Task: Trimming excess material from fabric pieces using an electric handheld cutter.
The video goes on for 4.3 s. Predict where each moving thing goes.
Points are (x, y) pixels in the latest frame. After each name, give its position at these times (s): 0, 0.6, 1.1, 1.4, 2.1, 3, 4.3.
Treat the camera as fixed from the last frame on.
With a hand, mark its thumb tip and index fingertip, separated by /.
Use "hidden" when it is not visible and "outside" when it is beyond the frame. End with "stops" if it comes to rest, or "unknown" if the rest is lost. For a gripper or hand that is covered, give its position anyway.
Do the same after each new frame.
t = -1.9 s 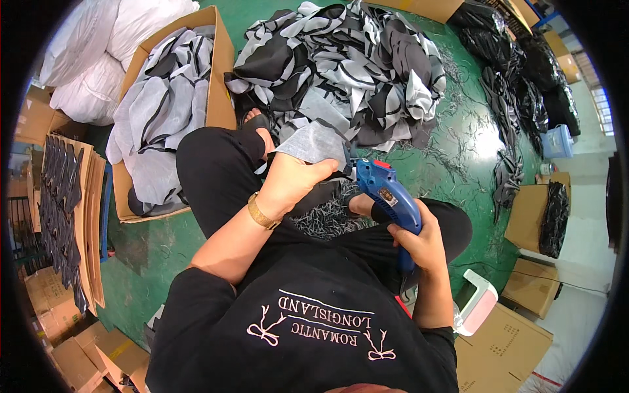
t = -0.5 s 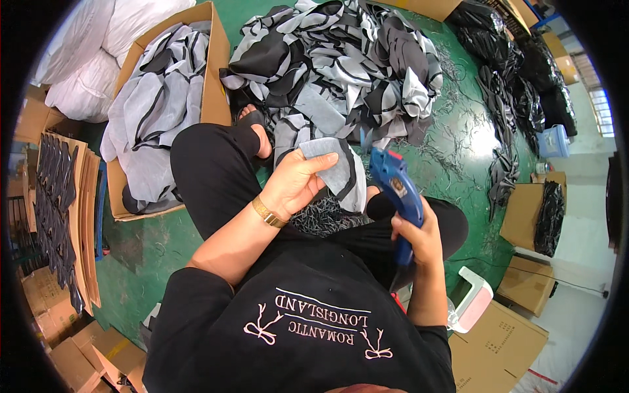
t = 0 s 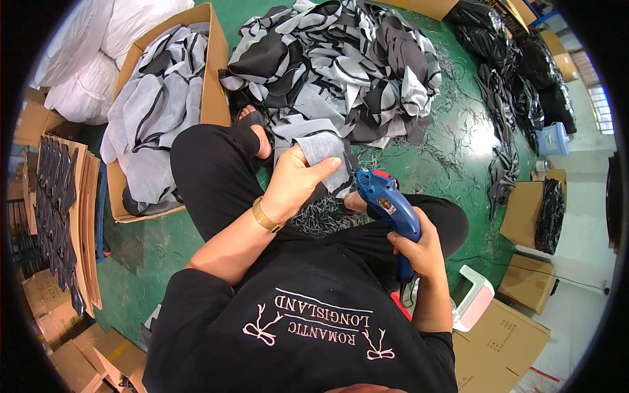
blue electric handheld cutter: (388, 204) (380, 154) (394, 183) (381, 219) (381, 211) (400, 160) (381, 203)
grey fabric piece with black trim: (322, 152) (341, 171) (334, 181) (344, 173) (342, 153) (349, 159) (316, 151)
left hand: (338, 161)/(339, 146) (346, 180)/(351, 163) (334, 161)/(343, 154) (335, 160)/(344, 148) (342, 173)/(351, 157) (353, 194)/(360, 177) (327, 165)/(331, 156)
right hand: (391, 237)/(396, 215) (373, 190)/(384, 167) (393, 219)/(384, 201) (386, 249)/(377, 233) (383, 245)/(373, 229) (395, 194)/(388, 177) (383, 234)/(384, 214)

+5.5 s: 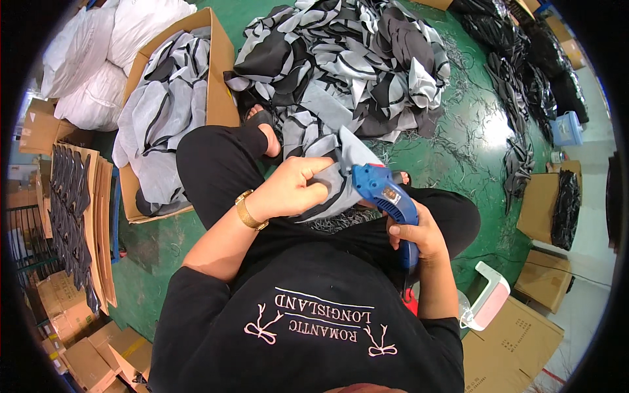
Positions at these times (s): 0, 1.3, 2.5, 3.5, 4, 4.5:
blue electric handheld cutter: (389, 196) (385, 199) (376, 200) (395, 185) (400, 186) (390, 195)
grey fabric piece with black trim: (340, 177) (336, 175) (324, 155) (329, 170) (326, 169) (320, 162)
left hand: (322, 189)/(331, 184) (333, 163)/(336, 165) (322, 159)/(327, 154) (320, 162)/(330, 157) (315, 150)/(324, 147) (315, 152)/(314, 139)
right hand: (392, 232)/(386, 207) (385, 235)/(383, 213) (380, 233)/(384, 214) (392, 221)/(392, 193) (398, 219)/(400, 197) (389, 226)/(393, 204)

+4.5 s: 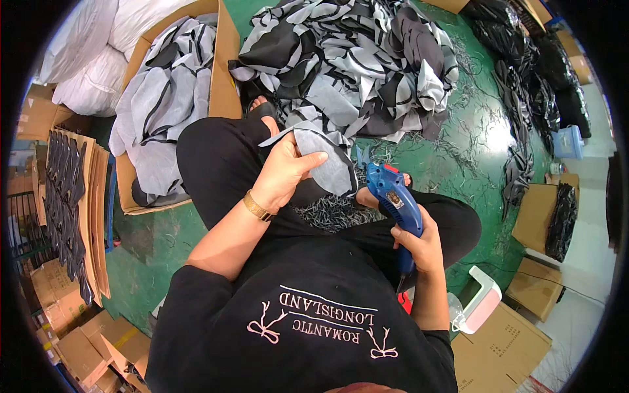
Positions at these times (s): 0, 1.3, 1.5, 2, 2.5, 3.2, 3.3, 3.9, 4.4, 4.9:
blue electric handheld cutter: (396, 199) (411, 180) (435, 173) (445, 147) (449, 140) (437, 137) (436, 136) (419, 144) (390, 136) (391, 129)
grey fabric piece with black trim: (324, 159) (326, 153) (307, 123) (151, 92) stops
grey fabric piece with black trim: hidden hidden (312, 173) (312, 173) (322, 160) (321, 157) (319, 152) (356, 132) (365, 165) (356, 165)
left hand: (324, 152)/(322, 138) (323, 156)/(327, 135) (277, 113)/(274, 97) (196, 67)/(188, 62) (335, 177)/(334, 180) (329, 173)/(325, 166) (322, 166)/(321, 157) (329, 117)/(338, 131) (341, 134)/(366, 141) (354, 165)/(367, 159)
right hand: (394, 231)/(398, 209) (408, 211)/(405, 195) (429, 198)/(425, 183) (440, 172)/(435, 161) (447, 160)/(440, 154) (438, 153)/(432, 149) (437, 153)/(431, 148) (413, 163)/(413, 154) (379, 163)/(392, 150) (385, 155)/(390, 142)

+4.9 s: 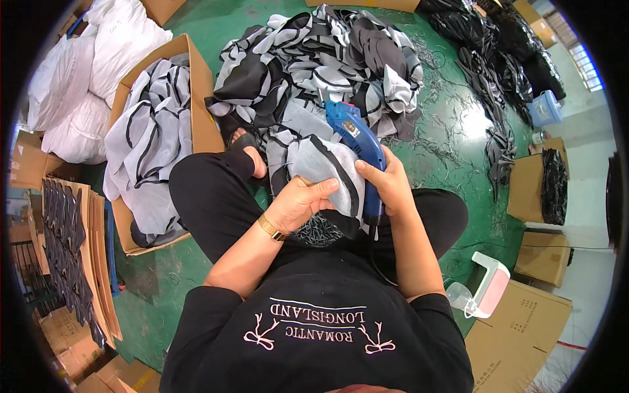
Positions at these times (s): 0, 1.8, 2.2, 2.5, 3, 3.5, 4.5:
blue electric handheld cutter: (359, 138) (365, 192) (376, 170) (350, 150) (375, 183) (366, 195) (373, 194)
grey fabric piece with black trim: (327, 175) (290, 146) (312, 160) (320, 164) (301, 153) (297, 148) (305, 160)
left hand: (330, 177)/(342, 170) (312, 158)/(313, 158) (321, 171)/(320, 159) (334, 180)/(338, 172) (314, 158)/(312, 155) (312, 160)/(305, 148) (316, 173)/(316, 156)
right hand: (357, 162)/(361, 150) (369, 223)/(371, 203) (375, 203)/(378, 184) (345, 188)/(362, 161) (374, 214)/(377, 192) (371, 227)/(373, 208) (379, 225)/(378, 198)

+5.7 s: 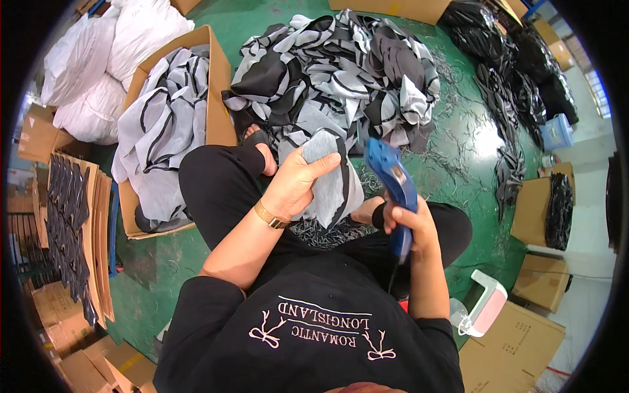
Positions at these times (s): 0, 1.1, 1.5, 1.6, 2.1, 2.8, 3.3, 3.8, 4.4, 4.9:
blue electric handheld cutter: (395, 179) (386, 197) (392, 203) (389, 206) (385, 206) (387, 217) (386, 206) (400, 196) (393, 205) (386, 202)
grey fabric piece with black trim: (329, 177) (334, 182) (327, 168) (327, 174) (333, 185) (328, 185) (334, 189) (334, 176) (326, 183) (325, 190)
left hand: (338, 158)/(340, 146) (347, 166)/(351, 149) (336, 155)/(339, 141) (338, 156)/(339, 142) (345, 173)/(346, 155) (339, 167)/(342, 149) (345, 174)/(347, 156) (336, 157)/(338, 157) (336, 181)/(328, 178) (331, 200)/(324, 192)
right hand: (394, 213)/(387, 196) (390, 230)/(378, 214) (396, 236)/(386, 219) (394, 239)/(383, 223) (391, 239)/(377, 223) (393, 249)/(382, 234) (391, 242)/(380, 226) (400, 227)/(401, 208) (398, 238)/(399, 214) (396, 235)/(394, 211)

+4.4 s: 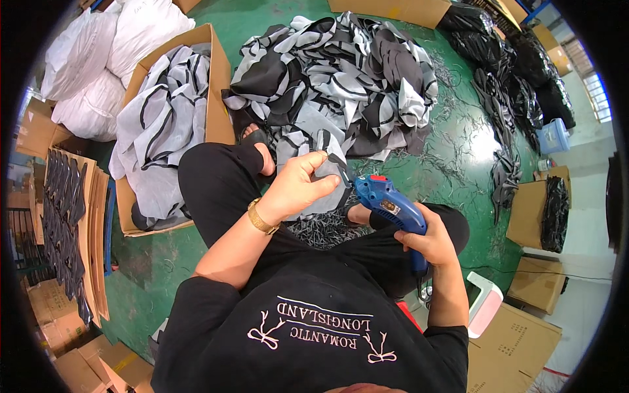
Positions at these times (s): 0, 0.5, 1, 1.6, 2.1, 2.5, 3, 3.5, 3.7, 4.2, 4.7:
blue electric handheld cutter: (392, 205) (385, 202) (365, 156) (383, 171) (386, 198) (378, 207) (391, 194) (381, 205) (382, 204) (387, 201) (389, 158)
grey fabric piece with black trim: (327, 182) (326, 188) (346, 195) (326, 169) (310, 155) (316, 164) (323, 158) (323, 147) (324, 148) (324, 154) (338, 166)
left hand: (337, 180)/(329, 177) (332, 198)/(324, 191) (351, 198)/(351, 174) (321, 145)/(326, 139) (312, 136)/(322, 138) (323, 144)/(335, 152) (329, 151)/(333, 143) (336, 152)/(337, 139) (338, 154)/(341, 141) (339, 164)/(342, 150) (343, 182)/(350, 163)
right hand: (397, 237)/(398, 214) (395, 235)/(393, 211) (360, 195)/(370, 173) (379, 203)/(387, 182) (404, 221)/(408, 198) (397, 227)/(399, 203) (390, 227)/(393, 207) (380, 236)/(382, 218) (380, 234)/(384, 216) (386, 233)/(388, 217) (382, 195)/(391, 176)

